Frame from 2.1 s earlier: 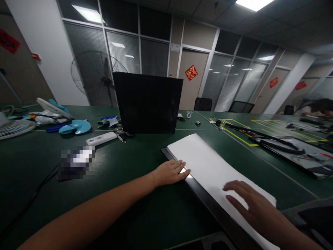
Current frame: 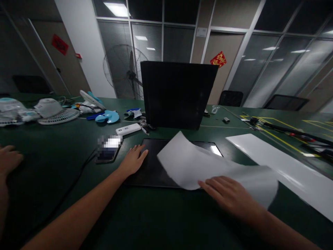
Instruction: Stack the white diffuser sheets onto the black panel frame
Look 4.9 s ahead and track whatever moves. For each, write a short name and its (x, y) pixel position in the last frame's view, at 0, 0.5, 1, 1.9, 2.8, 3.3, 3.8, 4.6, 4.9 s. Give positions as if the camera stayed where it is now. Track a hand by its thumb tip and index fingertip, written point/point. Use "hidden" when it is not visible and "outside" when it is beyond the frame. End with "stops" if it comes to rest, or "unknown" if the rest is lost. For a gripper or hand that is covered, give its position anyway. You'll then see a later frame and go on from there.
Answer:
matte white diffuser sheet: (211, 170) (183, 161) (180, 163) (180, 163) (180, 163) (180, 163) hidden hidden hidden
glossy white sheet: (281, 165) (281, 165) (281, 165) (285, 167) (224, 161) (190, 163) (183, 162) stops
translucent white diffuser sheet: hidden hidden hidden hidden (272, 160) (272, 160) (272, 160) (272, 160) (283, 164)
left hand: (146, 151)/(144, 146) (145, 154)/(142, 145) (145, 155)/(146, 148) (148, 158)/(147, 149) (145, 152)/(145, 148) (140, 147)/(142, 146) (143, 151)/(143, 148) (144, 156)/(144, 148) (145, 155)/(144, 148)
right hand: (215, 190)/(200, 182) (200, 184)/(189, 176) (241, 149)/(252, 147) (243, 149)/(249, 149) (191, 161)/(188, 150) (164, 177)/(163, 163) (160, 184)/(160, 167) (244, 152)/(252, 154) (249, 148)/(250, 150)

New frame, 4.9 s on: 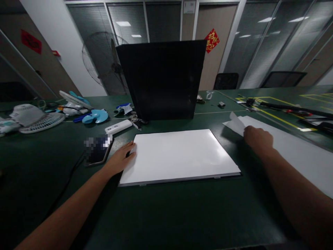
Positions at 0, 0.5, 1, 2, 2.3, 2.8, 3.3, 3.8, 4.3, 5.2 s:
translucent white diffuser sheet: (281, 147) (200, 149) (188, 153) (177, 155) (176, 155) (176, 155) (176, 155) hidden hidden hidden
translucent white diffuser sheet: hidden (275, 144) (275, 144) (275, 144) (275, 144) (280, 150) (196, 148) (184, 153) (182, 154) (177, 156)
right hand: (245, 131)/(246, 133) (186, 170)/(182, 164) (213, 139)/(215, 131) (200, 146)/(207, 141) (235, 132)/(247, 126) (232, 130)/(237, 135) (185, 168)/(183, 164) (198, 145)/(196, 137) (213, 139)/(223, 140) (206, 144)/(215, 144)

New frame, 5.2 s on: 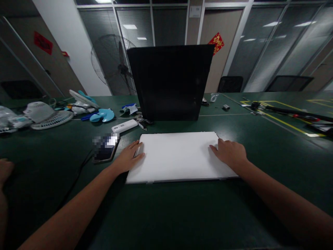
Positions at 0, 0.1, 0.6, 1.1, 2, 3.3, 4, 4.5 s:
translucent white diffuser sheet: (183, 156) (183, 156) (182, 156) (187, 150) (183, 154) stops
left hand: (145, 153)/(142, 143) (145, 154)/(142, 144) (145, 155)/(143, 144) (144, 154)/(143, 144) (144, 155)/(143, 144) (141, 151)/(137, 148) (144, 152)/(140, 145) (158, 175)/(163, 171)
right hand: (212, 145)/(220, 146) (212, 145)/(221, 146) (220, 136)/(218, 135) (234, 132)/(228, 126) unknown

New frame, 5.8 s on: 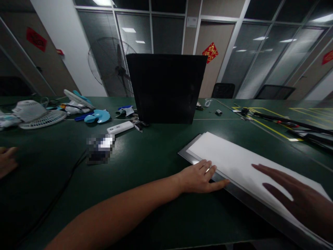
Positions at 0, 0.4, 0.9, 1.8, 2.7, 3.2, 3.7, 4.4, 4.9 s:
black panel frame: (239, 192) (241, 186) (204, 175) (173, 155) stops
translucent white diffuser sheet: (252, 174) (259, 163) (261, 145) (213, 154) (179, 157) (174, 154) stops
left hand: (213, 184)/(228, 181) (214, 180)/(226, 178) (170, 192)/(185, 182) (139, 146)/(133, 143) (143, 158)/(142, 148) (140, 153)/(138, 145) (142, 158)/(139, 147) stops

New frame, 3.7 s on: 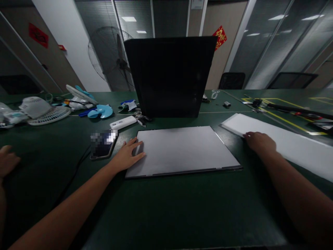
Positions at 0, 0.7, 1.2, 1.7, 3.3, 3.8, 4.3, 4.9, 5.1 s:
glossy white sheet: hidden (278, 139) (278, 139) (278, 139) hidden hidden hidden (195, 148) (194, 148)
translucent white diffuser sheet: hidden (199, 147) (198, 148) (175, 152) (168, 153) stops
left hand: (145, 153)/(142, 142) (145, 154)/(142, 143) (145, 154)/(142, 143) (145, 154)/(141, 142) (140, 149)/(140, 142) (138, 148)/(139, 142) (139, 151)/(140, 142) stops
right hand: (246, 136)/(247, 138) (195, 170)/(187, 165) (215, 140)/(214, 140) (202, 149)/(199, 145) unknown

